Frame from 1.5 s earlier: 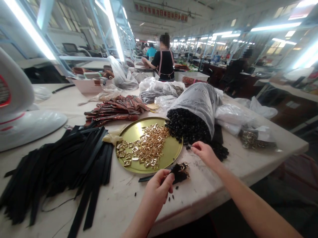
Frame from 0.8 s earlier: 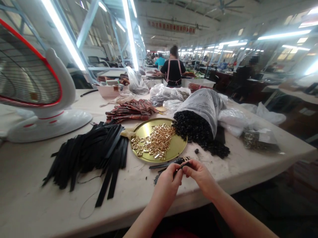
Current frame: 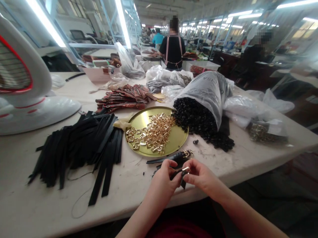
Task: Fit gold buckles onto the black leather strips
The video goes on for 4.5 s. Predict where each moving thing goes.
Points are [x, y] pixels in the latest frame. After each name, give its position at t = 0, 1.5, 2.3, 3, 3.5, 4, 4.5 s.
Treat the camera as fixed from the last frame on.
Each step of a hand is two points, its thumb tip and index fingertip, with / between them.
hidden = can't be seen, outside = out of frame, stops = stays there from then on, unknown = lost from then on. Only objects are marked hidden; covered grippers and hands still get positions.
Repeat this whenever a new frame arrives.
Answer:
black leather strip with gold buckle: [179, 174] [188, 201] [168, 189] [169, 190] [169, 199] [160, 202] [161, 188]
small black keeper loop: hidden hidden [185, 182] [186, 188] [187, 194] [182, 193] [181, 183]
left hand: [181, 174]/[177, 167] [188, 203]/[184, 203] [186, 187]/[184, 179] [186, 195]/[185, 183] [188, 203]/[191, 184] [181, 185]/[182, 187] [182, 185]/[181, 180]
right hand: [185, 179]/[187, 173] [194, 199]/[192, 201] [189, 178]/[188, 176] [191, 187]/[188, 185] [191, 191]/[187, 187] [187, 189]/[187, 186] [185, 179]/[186, 181]

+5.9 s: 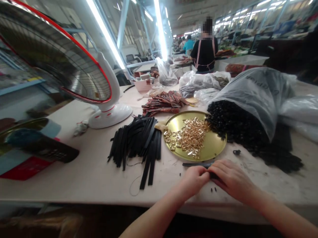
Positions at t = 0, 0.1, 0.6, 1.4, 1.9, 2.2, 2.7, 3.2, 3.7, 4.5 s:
black leather strip with gold buckle: [208, 173] [205, 173] [201, 175] [198, 178] stops
black leather strip: [152, 168] [152, 168] [151, 151] [230, 213] [223, 194] [220, 193] [225, 202] [209, 168] [191, 160] [226, 182]
gold buckle: hidden hidden hidden hidden hidden hidden hidden hidden [202, 138] [233, 175]
small black keeper loop: [237, 153] [237, 153] [237, 153] [244, 157] [238, 154] [235, 156] [244, 166] [218, 160] hidden hidden
left hand: [210, 177]/[213, 180] [201, 170]/[203, 170] [155, 150]/[152, 150] [240, 194]/[232, 192] [230, 177]/[227, 181] [225, 174]/[223, 178] [236, 176]/[234, 180] [212, 165]/[212, 173] [194, 156]/[196, 163] [230, 182]/[230, 178]
right hand: [213, 178]/[209, 171] [214, 172]/[208, 164] [224, 166]/[221, 153] [249, 154]/[240, 151] [240, 158]/[239, 158] [238, 158]/[235, 153] [244, 171]/[241, 159] [222, 165]/[220, 157] [203, 140]/[204, 141] [224, 181]/[222, 183]

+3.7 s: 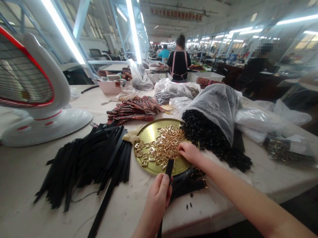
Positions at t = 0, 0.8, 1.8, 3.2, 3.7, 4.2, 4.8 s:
black leather strip: [166, 182] [207, 212] [205, 211] [219, 225] [212, 211] [214, 221] [216, 233]
gold buckle: [178, 149] [208, 193] [204, 204] [213, 212] [209, 203] [211, 210] [213, 214]
left hand: [169, 175]/[172, 183] [207, 203]/[206, 197] [203, 214]/[207, 223] [220, 220]/[215, 231] [213, 212]/[211, 222] [215, 219]/[215, 230] [218, 223]/[217, 237]
right hand: [179, 152]/[180, 153] [201, 203]/[199, 205] [209, 205]/[203, 195] [219, 211]/[218, 212] [213, 202]/[213, 205] [215, 210]/[212, 211] [220, 216]/[227, 223]

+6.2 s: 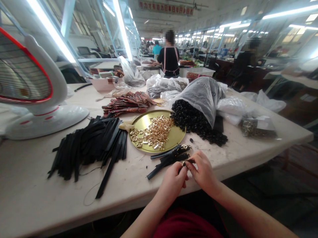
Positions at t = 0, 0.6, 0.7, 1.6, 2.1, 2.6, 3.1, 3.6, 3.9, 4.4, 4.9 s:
black leather strip: [182, 168] [182, 165] [182, 164] [180, 178] [182, 175] [182, 174] [181, 185] [184, 165] [182, 164] [185, 166] [179, 167]
gold buckle: [183, 163] [185, 160] [184, 159] [188, 164] [188, 161] [188, 161] [187, 165] [187, 161] [186, 160] [189, 159] [183, 164]
left hand: [188, 167]/[187, 174] [187, 165]/[187, 171] [187, 164]/[186, 171] [188, 164]/[189, 172] [191, 165]/[189, 172] [189, 163]/[189, 172] [192, 167]/[192, 175] [187, 165]/[188, 170] [187, 164]/[185, 172] [188, 167]/[185, 174] [185, 166]/[180, 174]
right hand: [188, 162]/[189, 165] [188, 158]/[189, 161] [187, 159]/[188, 161] [188, 159]/[191, 165] [189, 156]/[190, 161] [189, 158]/[192, 165] [189, 166]/[189, 165] [189, 159]/[188, 159] [187, 158]/[186, 156] [193, 157]/[192, 167] [189, 170]/[183, 163]

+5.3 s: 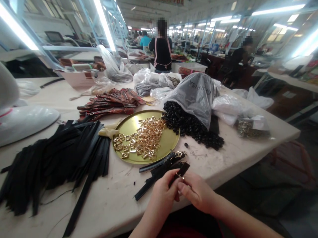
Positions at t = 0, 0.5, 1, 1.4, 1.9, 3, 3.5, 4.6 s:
black leather strip: [176, 177] [164, 186] [171, 183] [175, 187] [174, 177] [178, 195] [180, 197] [172, 177]
gold buckle: [181, 177] hidden hidden hidden [175, 174] [189, 183] [192, 185] [179, 170]
small black keeper loop: [186, 145] [184, 144] [182, 170] [181, 182] hidden hidden hidden hidden
left hand: [180, 178]/[180, 172] [171, 171]/[169, 179] [175, 184]/[175, 190] [177, 187]/[174, 197] [177, 177]/[172, 181] [180, 205]/[181, 197] [177, 208]/[180, 204] [172, 184]/[172, 176]
right hand: [181, 183]/[179, 188] [184, 147]/[183, 147] [184, 171]/[185, 171] [181, 184]/[183, 177] [180, 172]/[183, 171] [184, 193]/[184, 183] [185, 192]/[186, 187] [180, 172]/[178, 171]

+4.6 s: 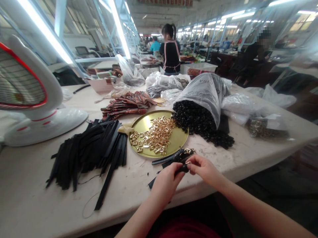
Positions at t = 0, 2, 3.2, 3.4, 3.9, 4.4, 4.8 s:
black leather strip: [106, 184] [106, 184] [174, 180] [176, 177] [178, 179] [179, 185] [178, 190]
bunch of buckled black strips: [173, 158] [6, 180] [29, 168] stops
small black keeper loop: hidden hidden [191, 132] [191, 135] [190, 148] [190, 157] [190, 173]
left hand: [181, 175]/[181, 169] [30, 178]/outside [179, 158]/[185, 159] [180, 159]/[188, 158] [183, 165]/[187, 163] [185, 173]/[188, 174] [185, 187]/[189, 189]
right hand: [188, 165]/[187, 164] [186, 175]/[185, 167] [192, 134]/[190, 135] [192, 138]/[192, 139] [192, 148]/[190, 144] [194, 160]/[194, 159] [192, 176]/[190, 168]

